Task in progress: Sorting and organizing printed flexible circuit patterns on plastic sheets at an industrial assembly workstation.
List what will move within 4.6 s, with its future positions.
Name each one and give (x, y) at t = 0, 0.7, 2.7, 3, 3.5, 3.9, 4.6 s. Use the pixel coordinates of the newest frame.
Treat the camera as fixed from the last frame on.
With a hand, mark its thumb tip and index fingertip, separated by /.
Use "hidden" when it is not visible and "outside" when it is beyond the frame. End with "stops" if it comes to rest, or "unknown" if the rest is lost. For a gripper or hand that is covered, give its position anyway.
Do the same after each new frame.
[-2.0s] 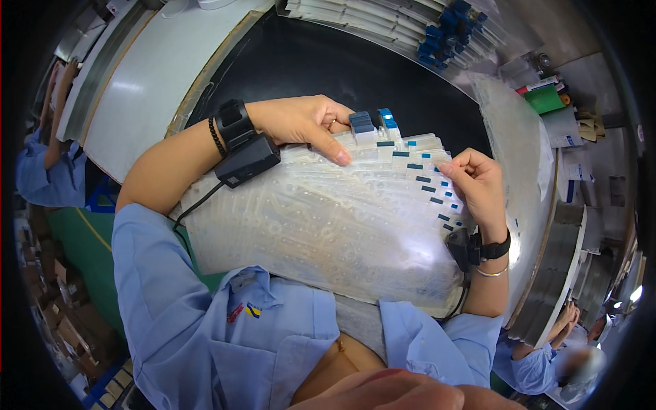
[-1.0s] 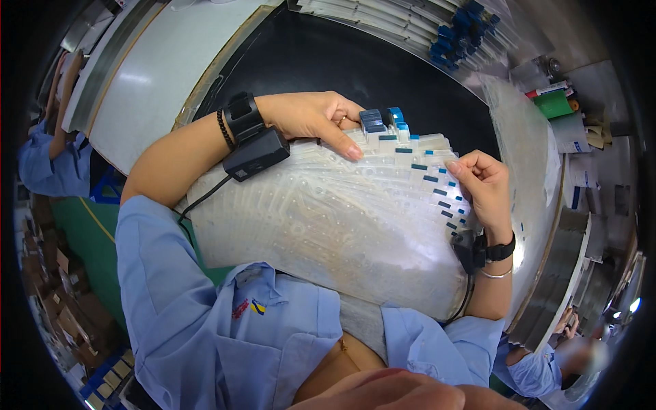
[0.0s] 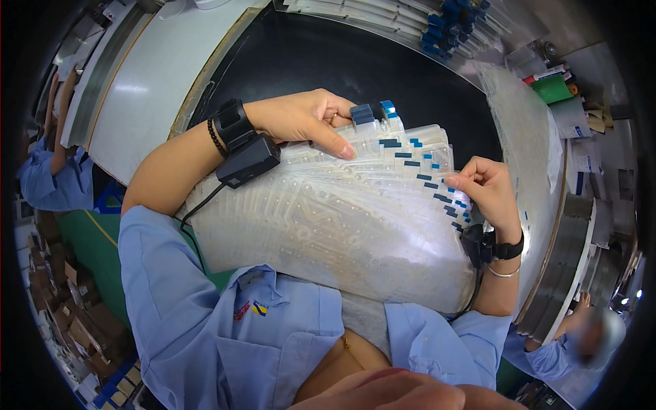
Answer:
right hand: (453, 182)/(455, 178) (449, 163)/(457, 158) (454, 158)/(452, 162) (449, 153)/(450, 161) (449, 155)/(449, 160) (447, 156)/(445, 158) (448, 155)/(445, 155)

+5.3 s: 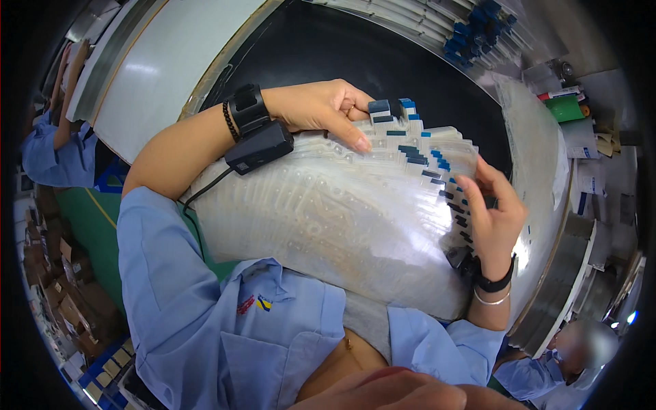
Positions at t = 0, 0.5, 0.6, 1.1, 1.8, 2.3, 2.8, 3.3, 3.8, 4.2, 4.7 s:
right hand: (465, 177)/(474, 161) (466, 161)/(467, 162) (465, 160)/(465, 162) (465, 162)/(466, 169) (463, 169)/(460, 165) (463, 161)/(463, 154) (463, 162)/(462, 163) (465, 164)/(468, 174) (469, 164)/(467, 166) (464, 154)/(465, 163) (467, 161)/(463, 162)

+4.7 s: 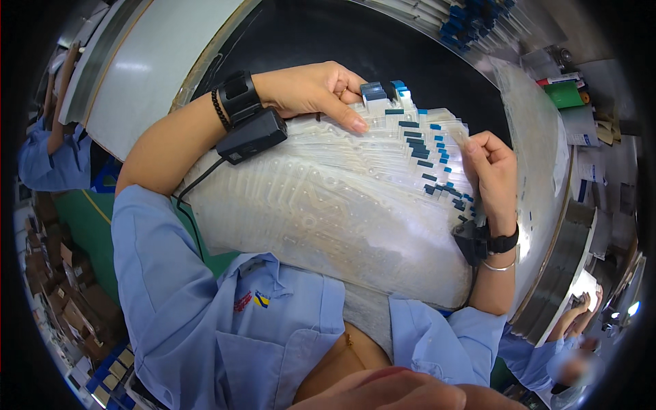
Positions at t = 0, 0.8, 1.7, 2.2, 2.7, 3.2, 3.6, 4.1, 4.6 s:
thick bundle of translucent circuit sheets with blue tabs: (334, 203) (336, 203) (337, 210) (363, 238) (374, 132) (325, 148) (318, 153) outside outside
left hand: (363, 132)/(375, 119) (366, 132)/(379, 120) (358, 122)/(376, 81) (314, 274)/(352, 212) (254, 189)/(298, 111) (384, 191)/(402, 128) (382, 184)/(389, 128) outside outside
right hand: (465, 144)/(461, 145) (463, 142)/(461, 144) (471, 163)/(470, 159) (512, 206)/(510, 195) (549, 227)/(536, 118) (463, 196)/(493, 108) (484, 261)/(494, 245) (506, 120)/(487, 125) (474, 128)/(463, 131)

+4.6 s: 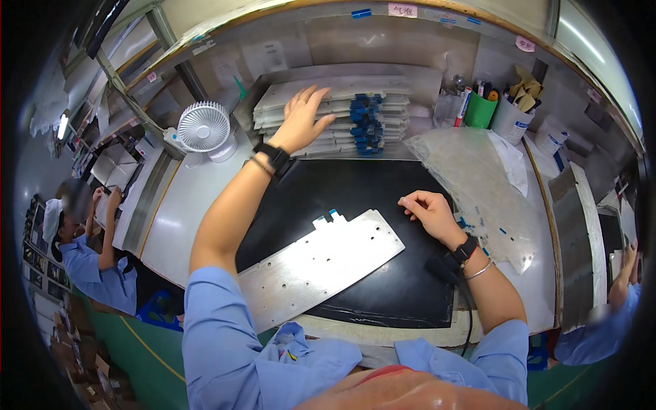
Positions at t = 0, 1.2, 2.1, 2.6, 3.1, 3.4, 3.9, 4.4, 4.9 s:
thin bundle of translucent circuit sheets with blue tabs: hidden (307, 274) (308, 274) (307, 273) (308, 272) (309, 274) (310, 276) (316, 172) (324, 89)
left hand: (327, 115)/(324, 92) (324, 236)/(332, 230) (324, 234)/(332, 232) (322, 232)/(332, 233) (325, 237)/(331, 235) (325, 240)/(333, 235) (302, 269)/(314, 252) (291, 78)/(307, 56) (328, 138)/(329, 109)
right hand: (404, 200)/(403, 207) (391, 206)/(395, 206) (387, 201)/(388, 204) (390, 206)/(392, 208) (386, 205)/(389, 207) (389, 209)/(389, 208) (400, 213)/(400, 210) (440, 163)/(432, 164) (396, 207)/(398, 201)

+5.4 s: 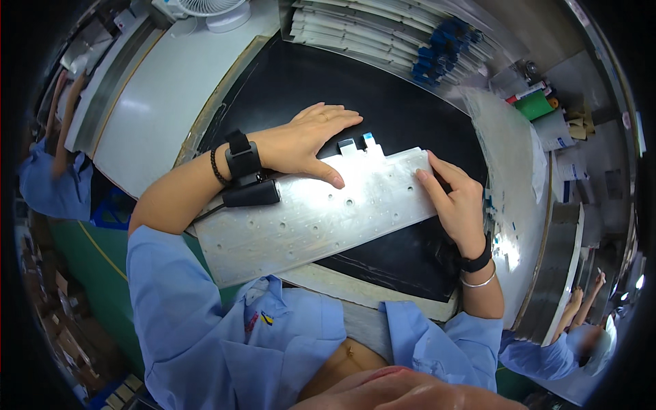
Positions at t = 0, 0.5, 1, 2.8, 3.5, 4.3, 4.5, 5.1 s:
stack of translucent circuit sheets with blue tabs: (318, 213) (319, 217) (320, 215) (321, 198) (325, 209) (343, 199) stops
single clear circuit sheet: hidden hidden hidden (329, 230) (458, 118) (494, 152) stops
single clear circuit sheet: hidden hidden hidden hidden (381, 245) (381, 245) (371, 258) (341, 256)
left hand: (338, 186)/(357, 117) (350, 166)/(362, 155) (350, 161)/(361, 155) (353, 158)/(361, 154) (334, 164)/(345, 141) (335, 161)/(345, 144) (338, 161)/(349, 143) (335, 161)/(351, 143)
right hand: (422, 175)/(430, 158) (432, 159)/(432, 154) (439, 165)/(436, 158) (437, 179)/(427, 177) (570, 164)/(572, 148) (462, 275)/(482, 241) (427, 279)/(439, 248) (447, 222)/(444, 213)

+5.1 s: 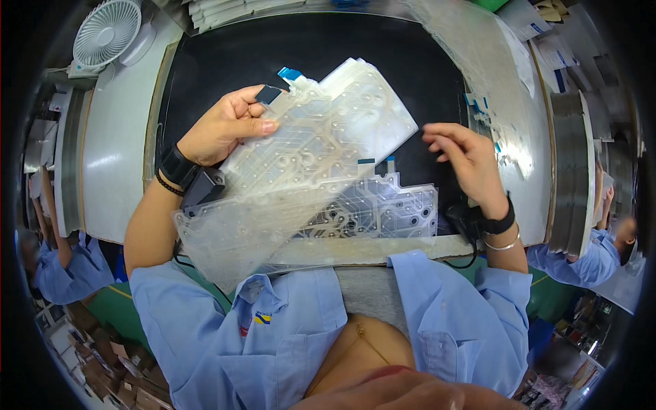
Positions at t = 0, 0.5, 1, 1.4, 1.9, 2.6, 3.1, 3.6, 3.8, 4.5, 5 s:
stack of translucent circuit sheets with blue tabs: (302, 162) (282, 184) (287, 190) (291, 189) (294, 191) (298, 192) stops
left hand: (274, 127)/(288, 101) (281, 121)/(301, 95) (289, 125)/(307, 106) (290, 125)/(305, 106) (290, 120)/(303, 103) (290, 122)/(302, 103) (307, 102)/(304, 97) (287, 110)/(300, 102) (289, 126)/(303, 106) stops
right hand: (430, 146)/(425, 136) (415, 150)/(418, 132) (382, 89)/(387, 67) (383, 83)/(393, 79) (391, 83)/(392, 83) (391, 85)/(392, 85) (384, 83)/(392, 83) (389, 85)/(396, 85) (390, 86)/(394, 86) (390, 87)/(389, 85) (387, 82)/(388, 83)

